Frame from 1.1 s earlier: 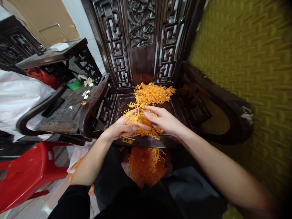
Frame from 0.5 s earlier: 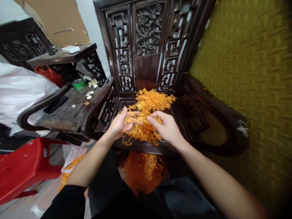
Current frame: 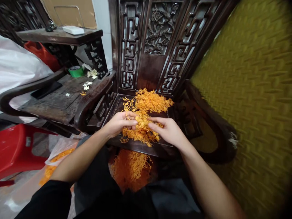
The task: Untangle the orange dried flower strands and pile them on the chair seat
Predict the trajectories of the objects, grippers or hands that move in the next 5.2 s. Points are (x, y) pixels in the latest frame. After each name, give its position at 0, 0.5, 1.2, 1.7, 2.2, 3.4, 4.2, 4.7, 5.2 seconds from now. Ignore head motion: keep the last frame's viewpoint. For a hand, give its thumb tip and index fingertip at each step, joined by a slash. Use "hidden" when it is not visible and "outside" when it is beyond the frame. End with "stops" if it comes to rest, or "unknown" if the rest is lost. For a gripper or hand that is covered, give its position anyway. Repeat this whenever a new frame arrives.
branching orange flower strand: (133, 117) (135, 121) (137, 121) (131, 126) (134, 136) (129, 140) (127, 124) (123, 122) (133, 123)
small tuft of orange flowers: hidden hidden hidden (183, 114) (184, 106) (177, 113) (170, 112) (176, 106) hidden
left hand: (139, 123)/(138, 118) (143, 128)/(135, 122) (142, 128)/(137, 124) (140, 136)/(132, 130) (136, 146)/(131, 139) (131, 149)/(126, 142) (133, 138)/(124, 130) (128, 136)/(118, 122) (137, 139)/(129, 132)
right hand: (146, 125)/(145, 123) (137, 121)/(139, 124) (145, 123)/(144, 124) (182, 102)/(182, 105) (179, 100)/(181, 107) (170, 103)/(176, 108) (166, 110)/(167, 108) (166, 107)/(168, 112) (140, 122)/(137, 126)

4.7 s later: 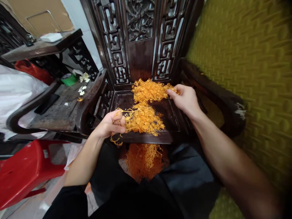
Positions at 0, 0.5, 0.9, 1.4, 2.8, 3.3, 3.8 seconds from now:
branching orange flower strand: (120, 119) (131, 117) (126, 116) (124, 118) hidden hidden hidden
left hand: (128, 131)/(116, 120) (138, 132)/(129, 127) (129, 125)/(126, 108) (118, 125)/(127, 102) (137, 107)/(138, 107) (142, 107)/(139, 106) (137, 106)/(138, 106)
right hand: (162, 94)/(165, 99) (137, 115)/(137, 120) (158, 101)/(159, 105) (147, 106)/(147, 107) (147, 105)/(143, 105) (145, 105)/(144, 105) (146, 104)/(146, 104)

